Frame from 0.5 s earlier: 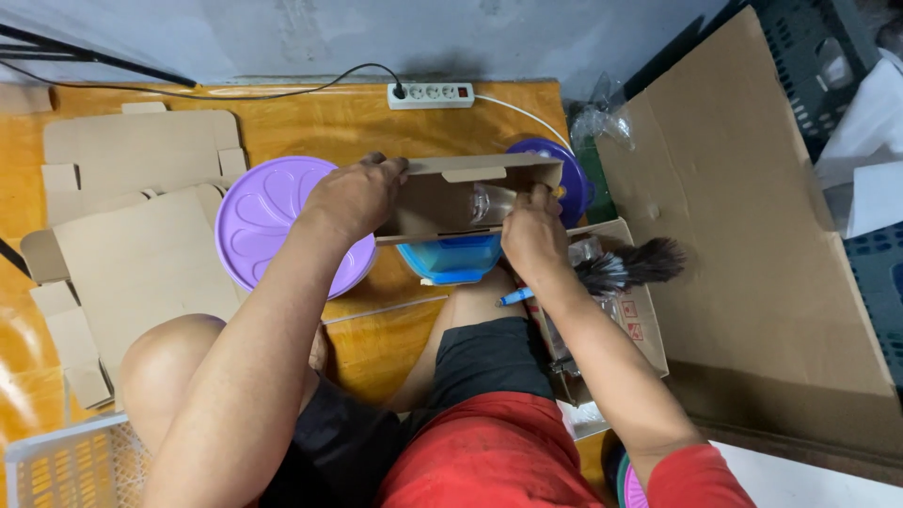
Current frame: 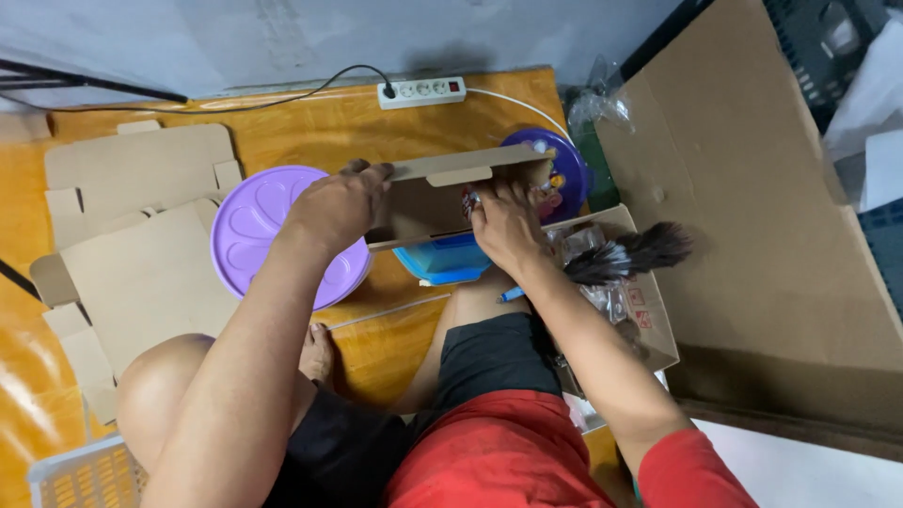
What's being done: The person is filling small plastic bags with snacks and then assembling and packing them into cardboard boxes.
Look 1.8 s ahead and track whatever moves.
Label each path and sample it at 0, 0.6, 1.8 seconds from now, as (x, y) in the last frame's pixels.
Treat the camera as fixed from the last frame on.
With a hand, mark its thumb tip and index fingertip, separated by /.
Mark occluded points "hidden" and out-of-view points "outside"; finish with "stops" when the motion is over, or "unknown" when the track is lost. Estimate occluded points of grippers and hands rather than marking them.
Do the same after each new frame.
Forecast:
left hand: (378, 187)/(386, 172) (379, 215)/(361, 167) (301, 265)/(280, 208)
right hand: (474, 209)/(475, 191) (575, 214)/(570, 200) (543, 174)/(543, 156)

